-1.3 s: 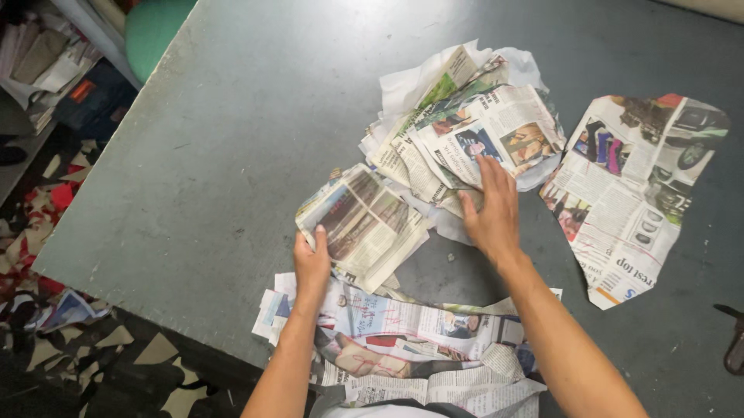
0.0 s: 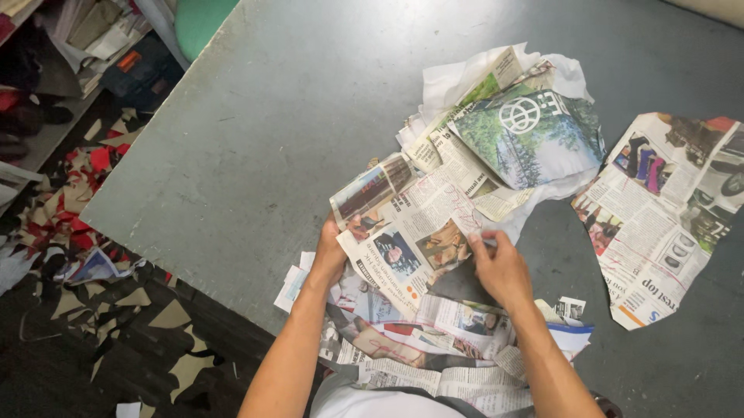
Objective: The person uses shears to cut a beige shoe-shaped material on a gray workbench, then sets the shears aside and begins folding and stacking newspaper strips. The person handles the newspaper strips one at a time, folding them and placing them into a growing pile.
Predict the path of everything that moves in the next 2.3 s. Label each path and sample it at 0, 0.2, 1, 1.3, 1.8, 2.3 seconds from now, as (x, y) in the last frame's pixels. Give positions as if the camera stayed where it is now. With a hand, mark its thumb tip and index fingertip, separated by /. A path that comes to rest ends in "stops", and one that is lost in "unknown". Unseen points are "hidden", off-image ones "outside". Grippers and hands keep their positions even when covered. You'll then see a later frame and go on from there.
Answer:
newspaper cutout with portrait photos: (413, 238) (411, 240) (398, 222) (404, 229) (392, 239) (382, 200)
green printed newspaper cutout with white logo: (529, 137) (529, 137) (529, 137) (529, 137) (451, 147) (392, 244)
stack of folded newspaper pieces: (372, 203) (371, 202) (348, 227) (349, 210) (342, 211) (342, 219)
left hand: (361, 211)/(362, 204) (362, 218)/(363, 204) (334, 203)/(360, 196) (350, 208)/(355, 199) (363, 222)/(358, 209) (328, 203)/(355, 199)
right hand: (470, 238)/(481, 234) (460, 244)/(490, 222) (413, 184)/(397, 164) (466, 162)/(480, 128) (453, 241)/(437, 230) (451, 260)/(438, 258)

